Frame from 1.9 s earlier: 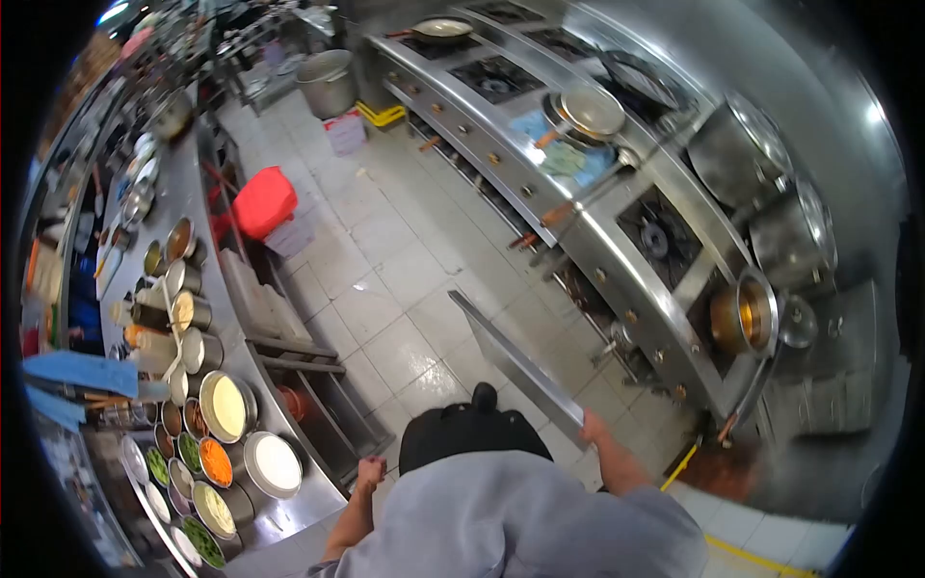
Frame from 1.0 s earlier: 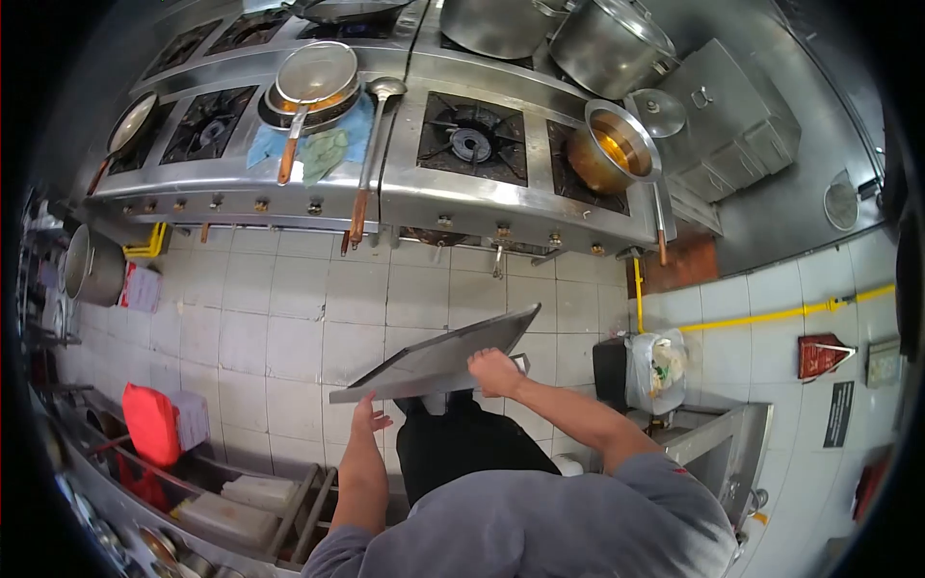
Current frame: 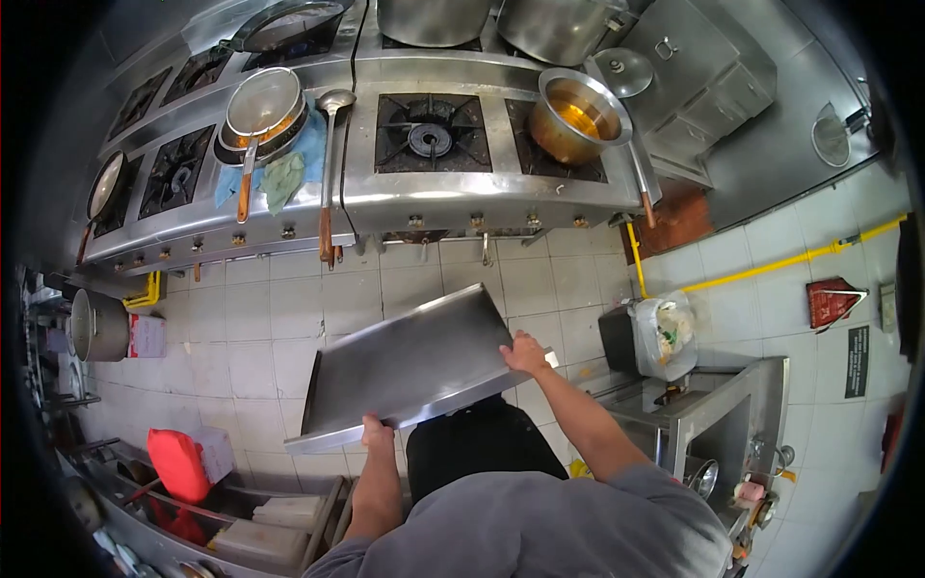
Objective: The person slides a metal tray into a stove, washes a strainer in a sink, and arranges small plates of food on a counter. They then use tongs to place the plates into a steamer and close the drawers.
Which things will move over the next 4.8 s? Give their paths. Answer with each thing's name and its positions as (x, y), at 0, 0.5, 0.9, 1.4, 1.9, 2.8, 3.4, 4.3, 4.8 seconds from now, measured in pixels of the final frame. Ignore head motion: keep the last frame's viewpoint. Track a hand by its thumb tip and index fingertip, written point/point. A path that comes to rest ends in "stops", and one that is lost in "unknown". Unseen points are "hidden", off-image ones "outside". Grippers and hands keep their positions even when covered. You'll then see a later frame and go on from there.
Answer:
large steel drip tray: (409, 368) (448, 325) (483, 298) (499, 288) (492, 296) (493, 286) (495, 285) (480, 269) (478, 250)
left hand: (371, 412)/(374, 416) (423, 398)/(424, 396) (439, 369)/(442, 368) (451, 342)/(447, 344) (443, 357)/(443, 358) (455, 343)/(453, 345) (456, 342)/(457, 344) (444, 303)/(444, 305) (442, 272)/(440, 268)
right hand: (500, 350)/(513, 348) (554, 323)/(556, 332) (579, 302)/(579, 312) (589, 293)/(588, 303) (584, 310)/(584, 318) (583, 291)/(583, 299) (582, 286)/(582, 295) (574, 261)/(575, 267) (524, 274)/(522, 270)

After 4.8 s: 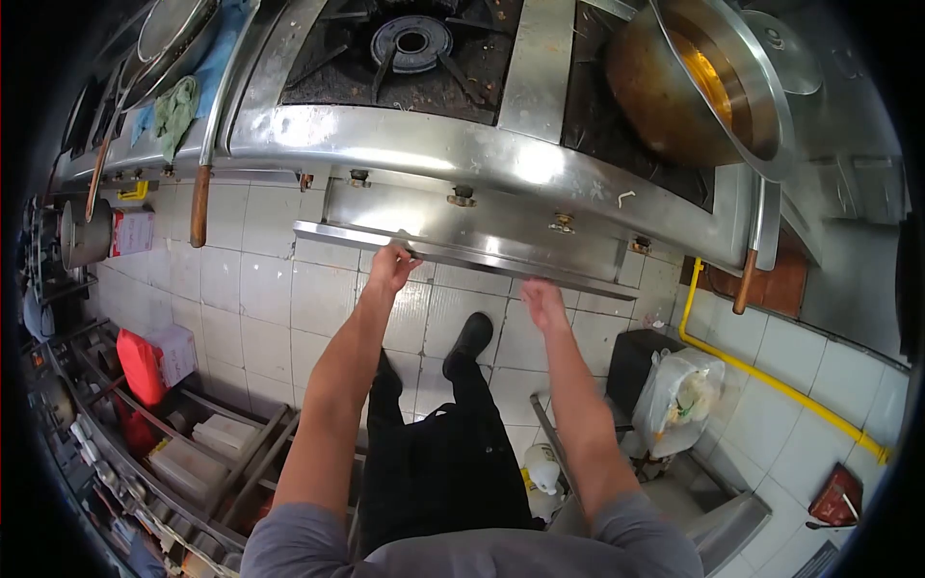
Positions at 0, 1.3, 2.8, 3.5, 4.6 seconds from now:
left hand: (404, 253)/(404, 244) (262, 416)/(264, 415) (611, 523)/(615, 512) outside outside
right hand: (531, 283)/(531, 275) (479, 524)/(481, 516) outside (661, 573)/(673, 576) (616, 577)/(615, 573)

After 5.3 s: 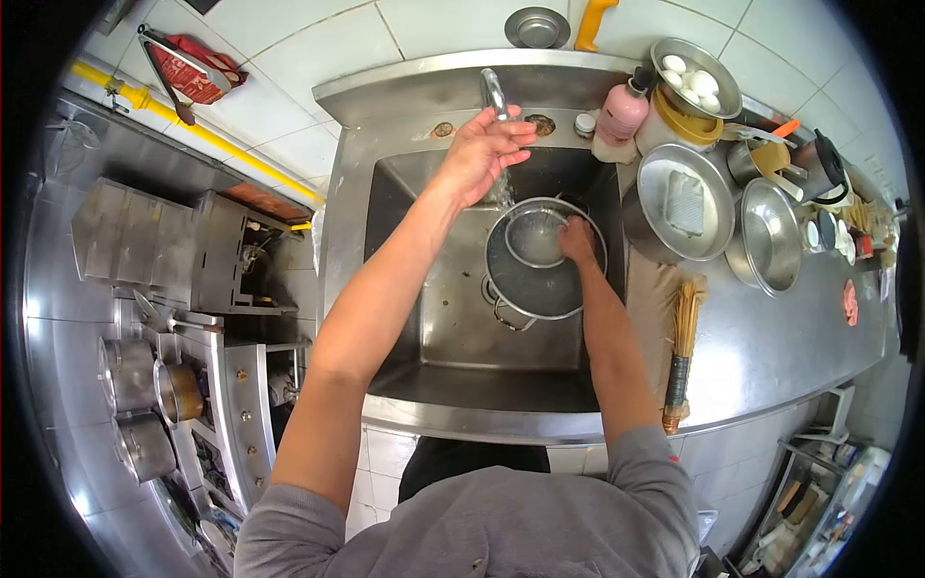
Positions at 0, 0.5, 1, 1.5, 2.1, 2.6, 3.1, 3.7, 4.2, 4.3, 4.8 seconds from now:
small steel bowl: (538, 237) (552, 214) (546, 225) (548, 219) (549, 205) (542, 228) (550, 243) (552, 261) stops
steel pot with mesh strainer top: (543, 262) (546, 234) (542, 270) (542, 270) (542, 270) (542, 270) (533, 275) (525, 258) (537, 258) stops
left hand: (514, 140)/(521, 114) (526, 121)/(528, 138) (513, 130)/(516, 134) (518, 136)/(522, 139) (478, 146)/(491, 165) (504, 264)/(506, 261) (514, 324)/(522, 326) (500, 297)/(502, 301) (510, 302)/(513, 305) (509, 301)/(513, 304) (429, 315)/(433, 315)
right hand: (563, 227)/(568, 225) (561, 240)/(561, 242) (540, 250)/(536, 250) (545, 245)/(541, 242) (537, 233)/(535, 229) (533, 254)/(530, 257) (568, 249)/(580, 236) (519, 156)/(532, 145) (518, 157)/(514, 151) (511, 185)/(511, 192) (527, 323)/(522, 312)

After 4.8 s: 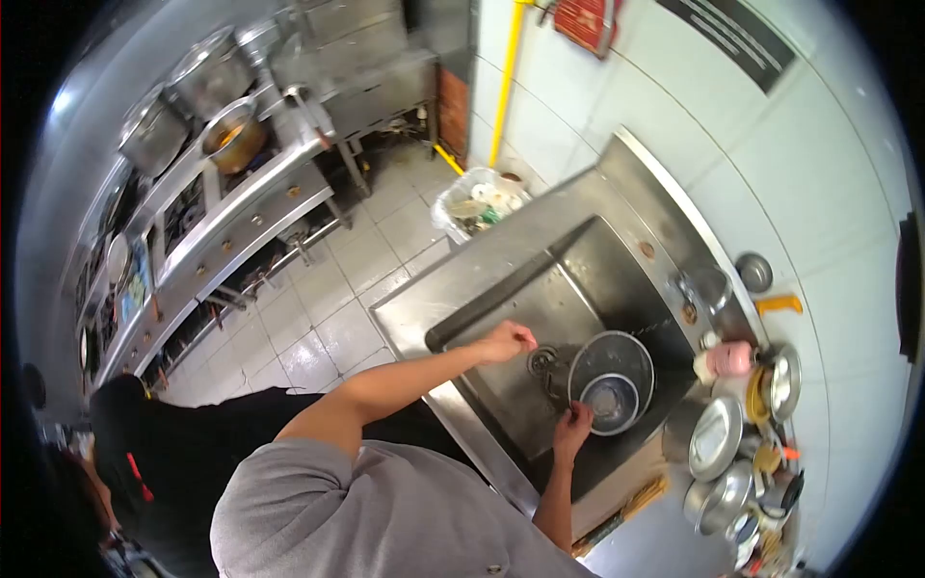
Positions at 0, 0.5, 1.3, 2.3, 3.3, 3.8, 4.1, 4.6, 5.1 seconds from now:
glass pot lid: hidden (286, 59) (286, 59) (286, 59) (188, 95) (158, 313) (219, 406) (296, 502) hidden
left hand: (532, 346)/(533, 348) (311, 313)/(309, 321) (246, 393)/(245, 393) (313, 363)/(320, 372) (300, 422)/(303, 427) (281, 522)/(276, 539) (280, 520)/(277, 540) (279, 523)/(281, 538) (282, 522)/(287, 531)
right hand: (570, 412)/(574, 403) (531, 341)/(534, 362) (353, 111)/(366, 116) (293, 68)/(299, 66) (178, 70)/(184, 65) (146, 297)/(141, 287) (212, 399)/(211, 397) (284, 494)/(284, 497) (310, 511)/(315, 511)

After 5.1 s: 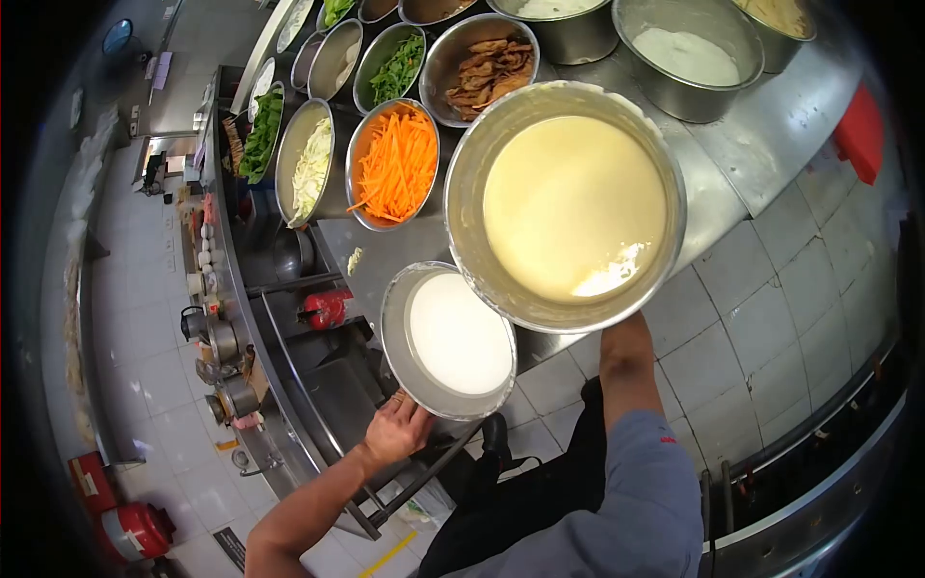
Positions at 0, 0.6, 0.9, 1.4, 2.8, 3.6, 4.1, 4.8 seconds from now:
left hand: (430, 423)/(428, 402) (431, 424)/(428, 392) (429, 430)/(425, 395) (555, 528)/(562, 513) (834, 467)/(847, 448) (869, 354)/(869, 347) unknown
right hand: (601, 245)/(598, 239) (630, 315)/(628, 322) (685, 414)/(686, 407) (677, 538)/(687, 530) outside outside outside (717, 528)/(718, 525)

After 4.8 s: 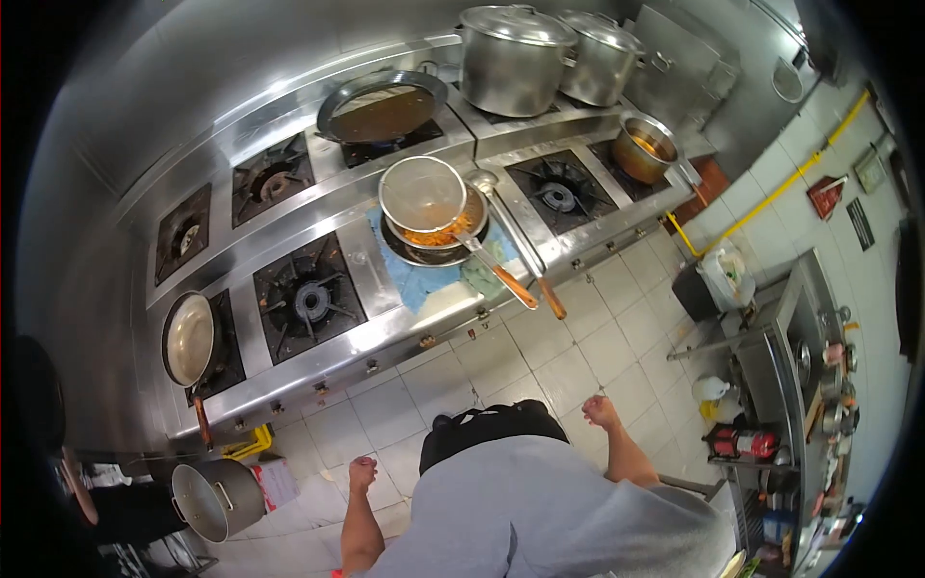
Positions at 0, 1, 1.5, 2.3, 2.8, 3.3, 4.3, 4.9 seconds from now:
long steel ladle with wooden handle: (516, 238) (516, 238) (515, 235) (365, 259) (380, 291) (386, 287) hidden hidden
left hand: (372, 462)/(373, 460) (541, 350)/(521, 343) (570, 288)/(564, 295) (455, 349)/(449, 358) (428, 369)/(425, 369) (436, 359)/(425, 339) (576, 355)/(575, 357) (746, 316)/(747, 314)
right hand: (585, 406)/(584, 408) (637, 457)/(635, 458) (645, 468)/(639, 471) (639, 410)/(636, 412) (625, 436)/(623, 439) (612, 469)/(608, 470) (699, 437)/(697, 438) (777, 455)/(777, 454)

